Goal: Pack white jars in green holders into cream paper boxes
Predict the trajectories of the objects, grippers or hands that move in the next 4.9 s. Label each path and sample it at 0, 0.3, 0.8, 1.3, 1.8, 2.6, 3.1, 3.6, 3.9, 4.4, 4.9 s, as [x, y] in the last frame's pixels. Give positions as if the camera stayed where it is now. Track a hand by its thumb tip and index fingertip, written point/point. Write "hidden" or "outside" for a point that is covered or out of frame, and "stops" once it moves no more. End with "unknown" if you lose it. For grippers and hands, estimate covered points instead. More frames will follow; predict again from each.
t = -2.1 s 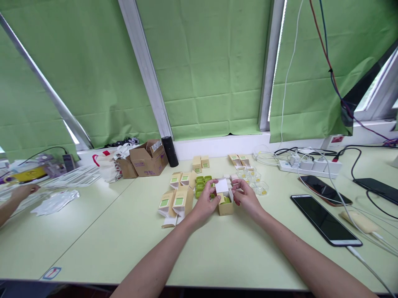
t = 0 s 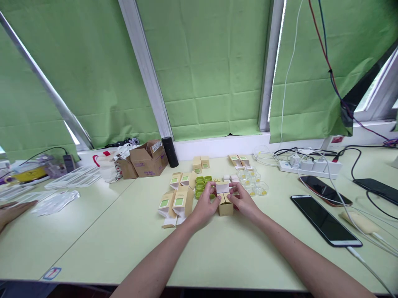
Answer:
right hand: [226, 195]/[228, 188] [226, 195]/[228, 187] [229, 193]/[228, 189] [228, 200]/[229, 198] [230, 201]/[230, 202] [230, 196]/[229, 192] [230, 199]/[227, 192] [230, 200]/[227, 191] [231, 201]/[227, 190] [236, 198]/[230, 184] [234, 203]/[227, 186]

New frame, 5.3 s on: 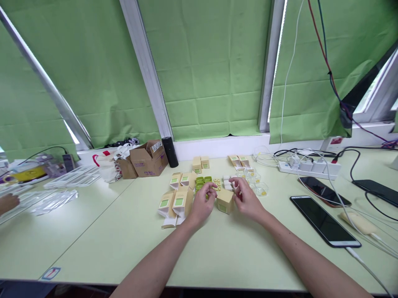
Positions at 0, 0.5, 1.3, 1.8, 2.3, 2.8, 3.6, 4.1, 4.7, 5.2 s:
cream paper box: [225, 201] [226, 200] [226, 199] [209, 163] [206, 168] stops
left hand: [215, 193]/[217, 189] [214, 194]/[217, 191] [226, 202]/[230, 187] [207, 165]/[210, 157] [207, 173]/[209, 167] [210, 182]/[211, 173] [212, 177]/[211, 167] [212, 177]/[211, 166] [213, 174]/[210, 164] [217, 184]/[220, 181]
right hand: [236, 198]/[229, 184] [239, 205]/[234, 202] [239, 209]/[235, 207] [239, 208]/[234, 207] [237, 208]/[234, 206] stops

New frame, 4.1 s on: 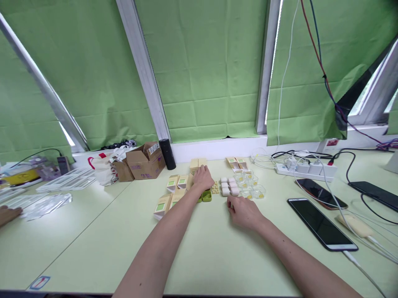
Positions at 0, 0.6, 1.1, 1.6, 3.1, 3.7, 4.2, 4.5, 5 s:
green square holder: [206, 197] [206, 197] [206, 197] [206, 197] [212, 199] [219, 199] [221, 196] stops
left hand: [209, 180]/[209, 169] [211, 177]/[208, 167] [215, 187]/[218, 183] [202, 200]/[205, 201] [206, 201]/[210, 207] [211, 206]/[217, 210] [215, 203]/[218, 196] [215, 203]/[215, 189] [214, 203]/[218, 190]
right hand: [234, 210]/[231, 209] [234, 210]/[231, 209] [233, 209]/[231, 210] [229, 210]/[229, 208] [227, 209]/[225, 202] [225, 206]/[221, 191] [226, 202]/[223, 186] stops

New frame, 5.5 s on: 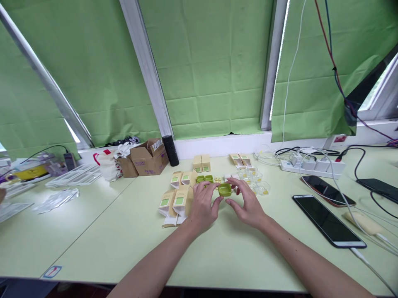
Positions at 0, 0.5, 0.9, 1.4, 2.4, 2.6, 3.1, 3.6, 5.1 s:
green square holder: [225, 190] [224, 190] [223, 191] [222, 191] [222, 192] [215, 187] [213, 184] stops
left hand: [221, 196]/[221, 185] [220, 193]/[219, 187] [218, 191]/[219, 192] [214, 191]/[217, 186] [216, 197]/[226, 186] [215, 193]/[216, 181] [212, 191]/[212, 178] stops
right hand: [228, 199]/[227, 180] [228, 199]/[226, 180] [230, 197]/[224, 183] [227, 198]/[224, 185] [227, 195]/[223, 184] [230, 196]/[224, 190] [222, 202]/[219, 193] [218, 203]/[219, 192] [226, 210]/[221, 212]

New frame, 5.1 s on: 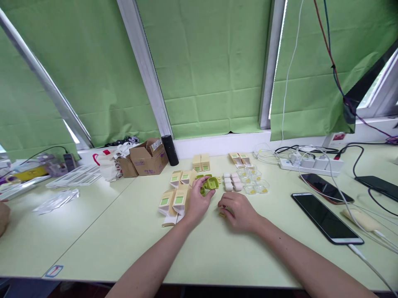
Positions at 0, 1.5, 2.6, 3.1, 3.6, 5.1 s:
green square holder: [212, 183] [215, 185] [217, 187] [219, 190] [221, 192] [221, 195]
small yellow ring piece: hidden [234, 188] [230, 186] [227, 190] [225, 192] hidden
left hand: [213, 190]/[210, 178] [215, 192]/[214, 179] [217, 194]/[215, 181] [219, 197]/[220, 183] [222, 200]/[223, 186] [223, 202]/[226, 189]
right hand: [225, 209]/[220, 210] [236, 181]/[236, 186] [229, 187]/[231, 186] [228, 191]/[227, 189] [229, 191]/[224, 190] [228, 193]/[224, 198]

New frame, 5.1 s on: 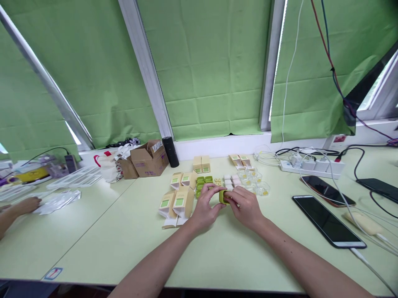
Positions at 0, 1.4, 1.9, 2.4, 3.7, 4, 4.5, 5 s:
left hand: [223, 204]/[226, 191] [218, 193]/[219, 188] [218, 194]/[219, 196] [217, 193]/[218, 196] [217, 192]/[217, 197] [216, 192]/[216, 198] [215, 191]/[215, 197] [217, 197]/[218, 186]
right hand: [229, 195]/[225, 200] [231, 197]/[225, 182] [230, 199]/[223, 187] stops

